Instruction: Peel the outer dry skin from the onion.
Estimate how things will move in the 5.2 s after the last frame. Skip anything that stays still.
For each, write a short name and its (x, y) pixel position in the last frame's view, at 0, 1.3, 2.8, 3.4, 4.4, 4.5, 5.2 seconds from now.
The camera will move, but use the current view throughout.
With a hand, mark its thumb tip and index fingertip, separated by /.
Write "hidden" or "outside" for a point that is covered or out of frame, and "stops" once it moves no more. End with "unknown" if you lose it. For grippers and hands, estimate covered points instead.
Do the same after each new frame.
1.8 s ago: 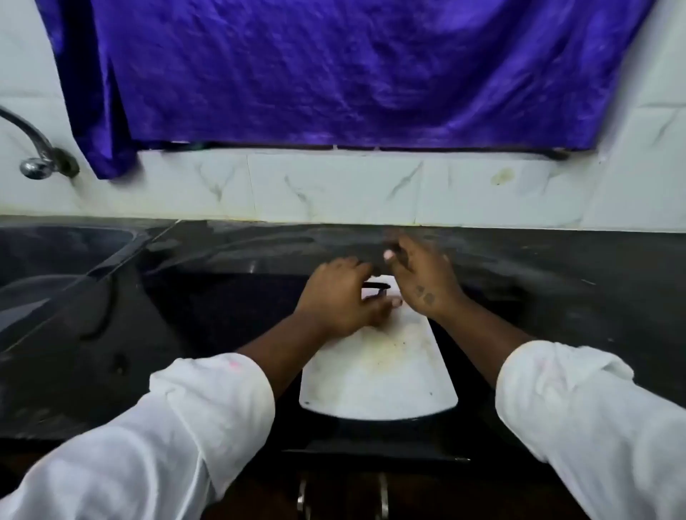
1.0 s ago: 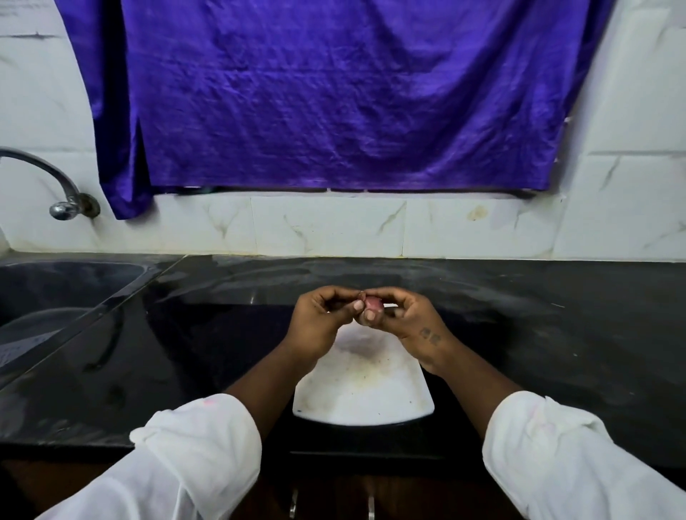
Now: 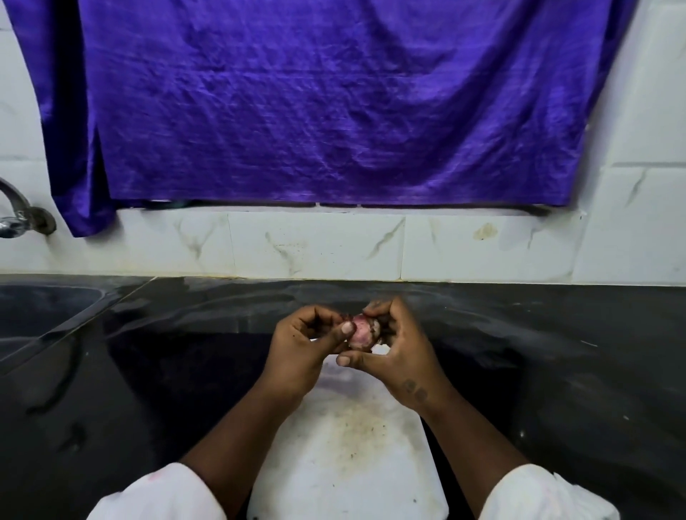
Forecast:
left hand: (349, 328)/(343, 325) (350, 341)/(351, 336) (349, 341)/(353, 338) (351, 333)/(352, 325) (351, 332)/(352, 329) (351, 334)/(352, 332) (366, 339)/(351, 328)
right hand: (337, 357)/(367, 317) (369, 325)/(353, 330) (354, 366)/(362, 324) (363, 349)/(370, 313) (350, 367)/(369, 331) stops

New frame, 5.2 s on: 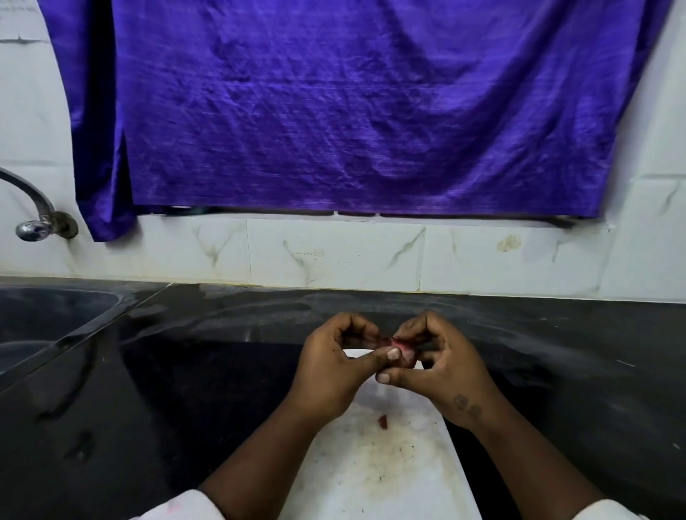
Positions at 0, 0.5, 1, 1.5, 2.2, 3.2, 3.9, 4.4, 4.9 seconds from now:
small red onion: (401, 354) (403, 353) (396, 349) (399, 350) (409, 353) (411, 352) (419, 354) (403, 355) (406, 358)
left hand: (393, 351)/(377, 339) (380, 349)/(380, 347) (362, 343)/(369, 347) (376, 342)/(374, 343) (373, 338)/(382, 349) (382, 346)/(384, 345) (400, 380)/(389, 395) (399, 371)/(392, 333) (379, 348)/(386, 340)
right hand: (378, 381)/(402, 345) (369, 377)/(407, 339) (383, 368)/(397, 333) (385, 369)/(392, 328) (416, 343)/(392, 329) (415, 329)/(395, 340) (415, 325)/(401, 341) (406, 335)/(398, 340) (408, 334)/(395, 341)

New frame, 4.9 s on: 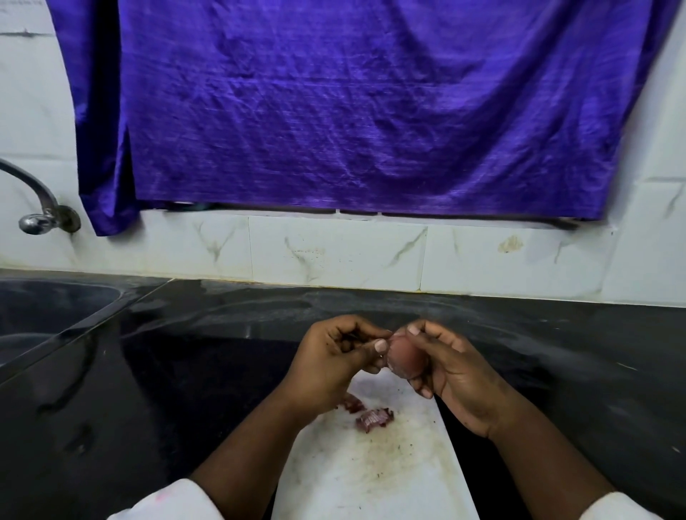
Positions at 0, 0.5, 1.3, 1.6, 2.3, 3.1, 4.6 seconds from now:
left hand: (380, 346)/(387, 338) (370, 343)/(375, 350) (348, 348)/(349, 362) (371, 337)/(373, 371) (384, 357)/(386, 354) (401, 379)/(389, 340) (400, 361)/(402, 342)
right hand: (408, 333)/(396, 339) (400, 346)/(389, 337) (420, 342)/(404, 337) (419, 340)/(396, 351) (404, 340)/(387, 342) (407, 332)/(387, 338) (405, 330)/(395, 344)

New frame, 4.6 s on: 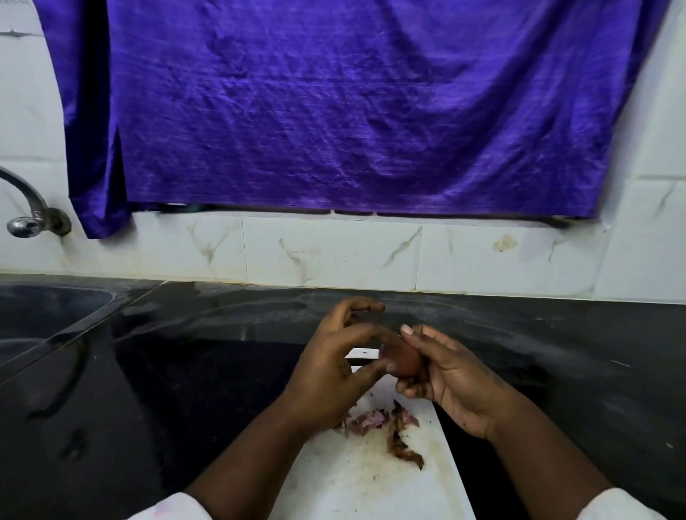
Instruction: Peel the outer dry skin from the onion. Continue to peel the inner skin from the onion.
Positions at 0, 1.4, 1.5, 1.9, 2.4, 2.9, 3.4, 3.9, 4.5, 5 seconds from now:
small red onion: (400, 357) (392, 347) (391, 348) (392, 341) (390, 338) (394, 335) (391, 344) (397, 336) (400, 328) (402, 328)
left hand: (395, 361)/(397, 343) (368, 344)/(370, 343) (367, 343)/(370, 343) (369, 334)/(374, 329) (370, 329)/(371, 327) (374, 339)/(374, 331) (363, 347)/(370, 340) (367, 352)/(375, 341) (382, 339)/(377, 341) (382, 343)/(386, 335)
right hand: (400, 330)/(390, 345) (371, 379)/(397, 338) (371, 379)/(396, 337) (380, 365)/(396, 332) (386, 360)/(388, 319) (388, 354)/(386, 309) (377, 373)/(380, 322) (382, 360)/(391, 313) (397, 342)/(398, 306) (404, 340)/(399, 313)

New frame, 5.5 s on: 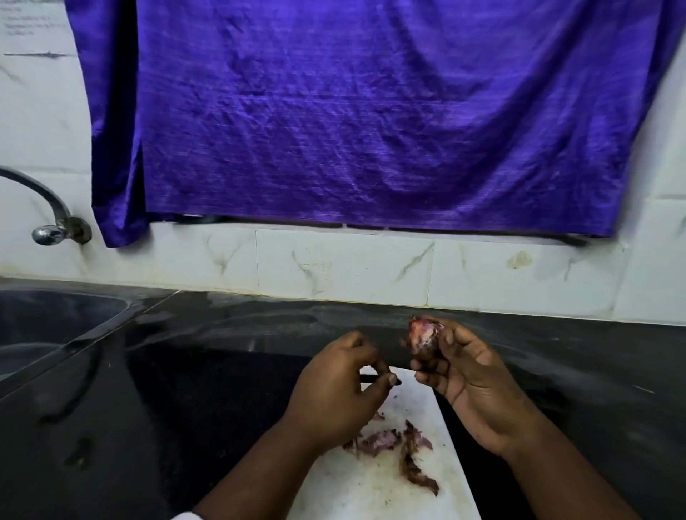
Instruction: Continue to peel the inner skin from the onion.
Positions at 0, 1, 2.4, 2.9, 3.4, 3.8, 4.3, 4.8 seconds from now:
small red onion: (424, 337) (410, 356) (413, 353) (412, 354) (407, 354) (399, 361) stops
left hand: (397, 373)/(391, 376) (390, 361)/(393, 356) (390, 359)/(390, 360) (379, 359)/(383, 369) (389, 352)/(385, 361) (377, 355)/(380, 360) (378, 353)/(383, 355) (378, 360)/(384, 361)
right hand: (438, 338)/(418, 325) (404, 375)/(405, 331) (412, 364)/(408, 325) (412, 369)/(407, 327) (411, 379)/(404, 332) (405, 370)/(400, 344) (409, 374)/(398, 337) (403, 386)/(403, 345)

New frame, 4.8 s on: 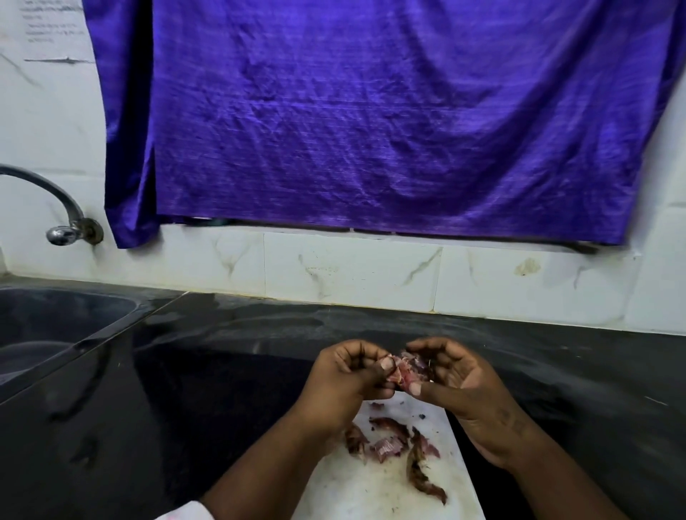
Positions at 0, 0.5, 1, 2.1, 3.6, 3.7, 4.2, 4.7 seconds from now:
small red onion: (411, 371) (406, 374) (406, 371) (413, 367) (444, 340) (437, 344) (418, 355) (418, 359)
left hand: (386, 365)/(391, 367) (385, 357)/(390, 360) (386, 353)/(391, 351) (382, 365)/(393, 361) (411, 388)/(415, 391) (401, 384)/(409, 385) (408, 358)/(405, 345) (410, 369)/(401, 358)
right hand: (411, 392)/(411, 351) (411, 363)/(400, 353) (405, 397)/(407, 351) (418, 390)/(414, 343) (463, 330)/(438, 331) (459, 333)/(431, 334) (428, 363)/(416, 338) (416, 380)/(417, 344)

